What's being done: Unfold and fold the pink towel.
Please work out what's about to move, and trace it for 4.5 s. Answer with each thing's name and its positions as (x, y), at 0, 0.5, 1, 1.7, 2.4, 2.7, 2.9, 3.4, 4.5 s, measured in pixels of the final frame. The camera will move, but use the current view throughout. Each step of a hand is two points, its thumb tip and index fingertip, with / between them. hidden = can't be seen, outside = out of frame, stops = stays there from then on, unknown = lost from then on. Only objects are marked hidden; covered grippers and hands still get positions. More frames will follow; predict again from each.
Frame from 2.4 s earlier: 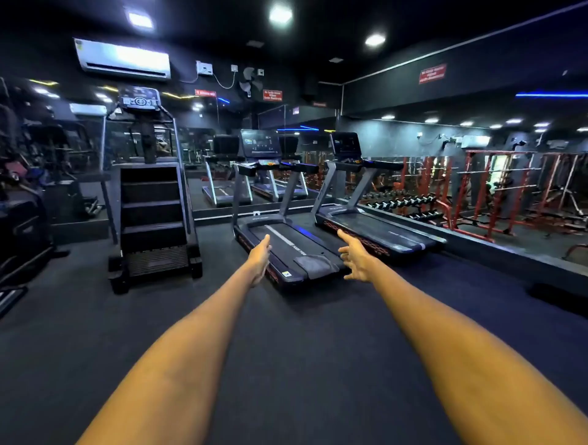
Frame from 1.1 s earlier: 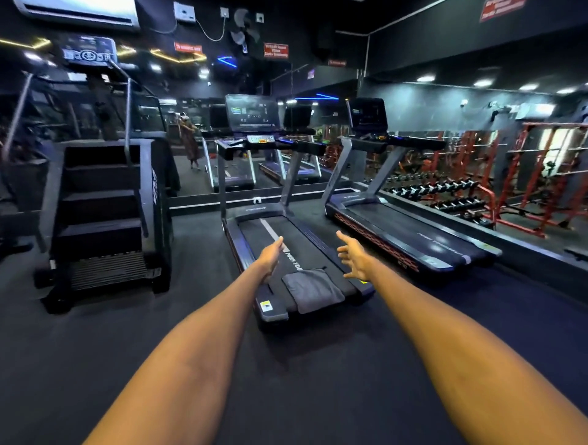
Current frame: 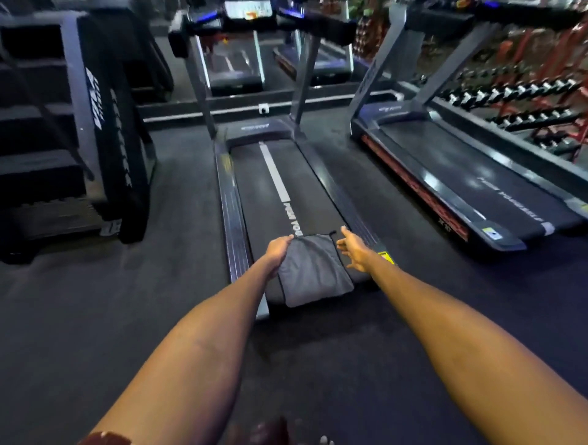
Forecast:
pink and grey towel: (313, 270) (313, 270) (313, 270) (313, 270) (311, 276) (310, 274) (311, 267) (316, 249) (312, 219)
left hand: (293, 239)/(300, 242) (302, 230)/(304, 233) (303, 229)/(303, 233) (298, 243)/(296, 243) (293, 245)/(294, 242) (288, 246)/(290, 246) (296, 243)/(295, 242) (310, 222)/(314, 220) (299, 183)/(314, 176)
right hand: (341, 228)/(336, 245) (336, 216)/(334, 232) (328, 214)/(326, 227) (316, 240)/(316, 243) (312, 241)/(312, 242) (319, 239)/(313, 238) (317, 237)/(311, 234) (315, 224)/(314, 218) (335, 183)/(327, 175)

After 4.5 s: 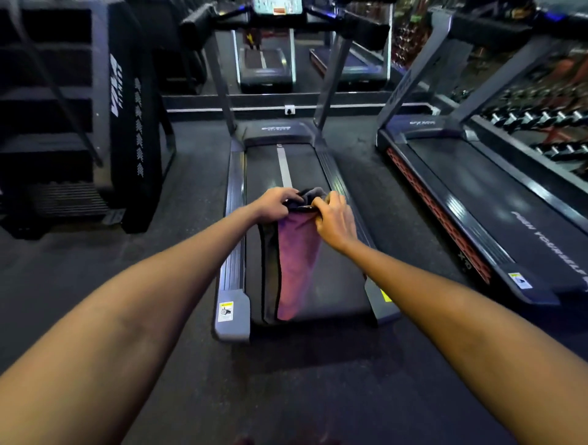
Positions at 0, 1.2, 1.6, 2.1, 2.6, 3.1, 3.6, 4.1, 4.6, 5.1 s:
pink and grey towel: (292, 252) (312, 258) (311, 253) (302, 258) (307, 240) (299, 231) (290, 237) (304, 248) (338, 240) (314, 236)
left hand: (278, 210)/(300, 203) (261, 190)/(274, 192) (255, 191)/(271, 193) (253, 184)/(259, 190) (258, 197)/(251, 193) (244, 179)/(243, 170) (248, 161)/(249, 157) (256, 176)/(262, 168) (334, 173)/(323, 161) (339, 144)/(330, 144)
right hand: (324, 214)/(317, 203) (358, 207)/(348, 207) (358, 190)/(345, 199) (355, 190)/(353, 189) (346, 175)/(345, 168) (338, 174)/(334, 157) (335, 162)/(329, 159) (350, 183)/(349, 176) (332, 164)/(350, 147) (342, 230)/(342, 232)

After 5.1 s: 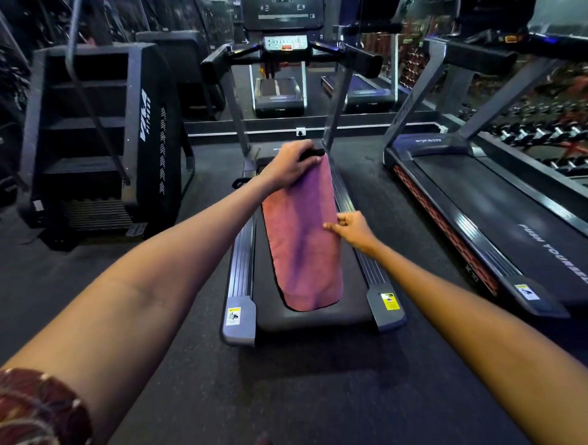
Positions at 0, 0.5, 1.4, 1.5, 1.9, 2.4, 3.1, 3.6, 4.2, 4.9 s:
pink and grey towel: (301, 234) (290, 224) (291, 253) (289, 258) (296, 253) (308, 261) (308, 259) (302, 257) (299, 274) (288, 270)
left hand: (316, 157)/(310, 157) (270, 161)/(266, 157) (289, 220)/(288, 216) (293, 222)/(293, 219) (292, 222)/(296, 222) (298, 241)/(299, 239) (295, 237)/(297, 235) (222, 247)/(225, 239) (310, 240)/(308, 236) (287, 234)/(288, 235)
right hand: (326, 230)/(326, 231) (322, 258)/(330, 249) (304, 224)/(318, 212) (290, 224)/(313, 215) (303, 220)/(301, 219) (318, 214)/(320, 214) (329, 221)/(333, 219) (374, 236)/(378, 231) (306, 247)/(309, 242) (310, 260)/(304, 244)

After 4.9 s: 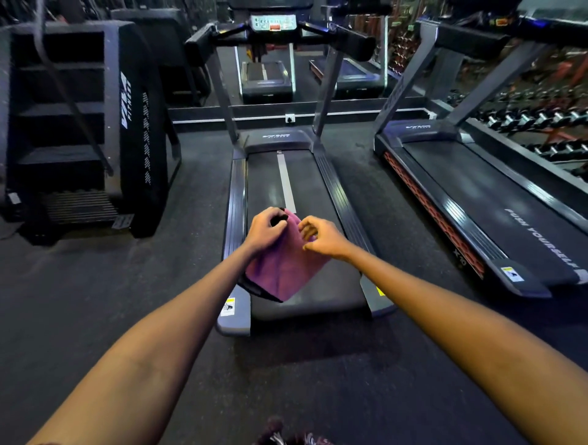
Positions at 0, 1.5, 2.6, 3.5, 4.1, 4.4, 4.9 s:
pink and grey towel: (285, 260) (293, 238) (300, 242) (312, 235) (294, 207) (287, 178) (292, 148)
left hand: (283, 223)/(284, 224) (244, 210)/(250, 211) (290, 185)/(281, 194) (282, 219)/(279, 231) (267, 197)/(263, 206) (263, 170)/(261, 178) (272, 141)/(270, 147)
right hand: (307, 249)/(301, 233) (322, 218)/(332, 207) (327, 245)/(341, 245) (337, 219)/(337, 211) (312, 194)/(311, 189) (302, 166)/(302, 161) (305, 139)/(307, 135)

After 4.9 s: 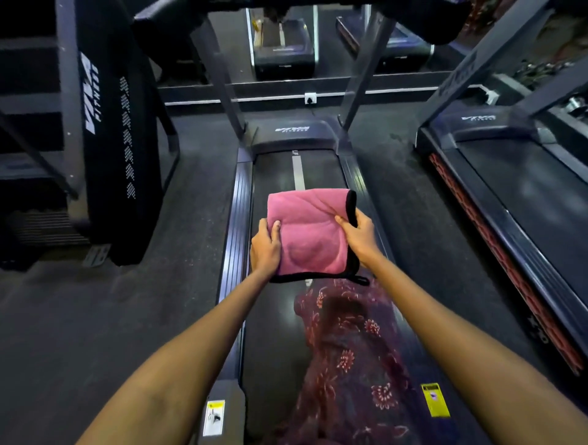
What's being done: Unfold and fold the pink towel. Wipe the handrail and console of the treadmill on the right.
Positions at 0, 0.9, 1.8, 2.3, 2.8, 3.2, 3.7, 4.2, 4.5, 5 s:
pink and grey towel: (311, 234) (287, 22) outside (446, 8) (446, 5) (445, 8) (451, 16) (456, 13) (456, 11) (447, 18)
left hand: (276, 222)/(272, 233) outside/(248, 13) outside outside (430, 2)/outside outside (423, 14)/outside (426, 8)/outside (425, 13)/outside outside
right hand: (336, 217)/(339, 205) (312, 10)/(312, 9) outside (476, 3)/outside outside outside outside outside outside outside

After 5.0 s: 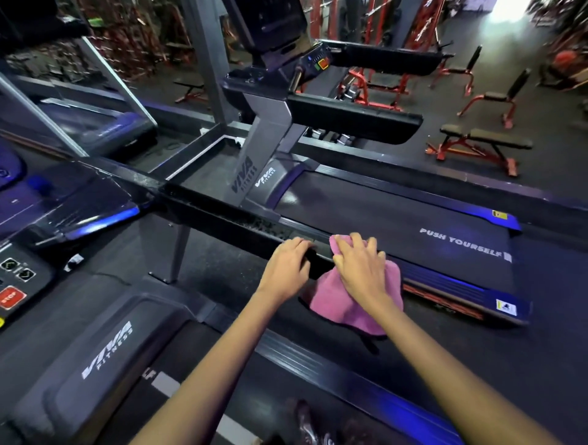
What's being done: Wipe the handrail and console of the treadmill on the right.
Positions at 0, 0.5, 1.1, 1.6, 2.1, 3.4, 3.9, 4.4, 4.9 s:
pink and grey towel: (356, 286) (360, 292) (344, 281) (347, 275) (346, 273) (340, 263) (344, 267) (327, 260) (309, 252)
left hand: (304, 261)/(310, 248) (278, 260)/(270, 217) (279, 251)/(272, 218) (276, 233)/(276, 221) (276, 233)/(275, 216) (271, 230)/(274, 215) (274, 234)/(275, 217) (237, 213)/(241, 195) (228, 221)/(234, 201)
right hand: (339, 256)/(340, 240) (341, 281)/(348, 256) (332, 248)/(331, 232) (312, 247)/(312, 240) (308, 256)/(300, 242) (289, 245)/(290, 223) (303, 245)/(298, 232) (285, 238)/(294, 229) (269, 224)/(275, 221)

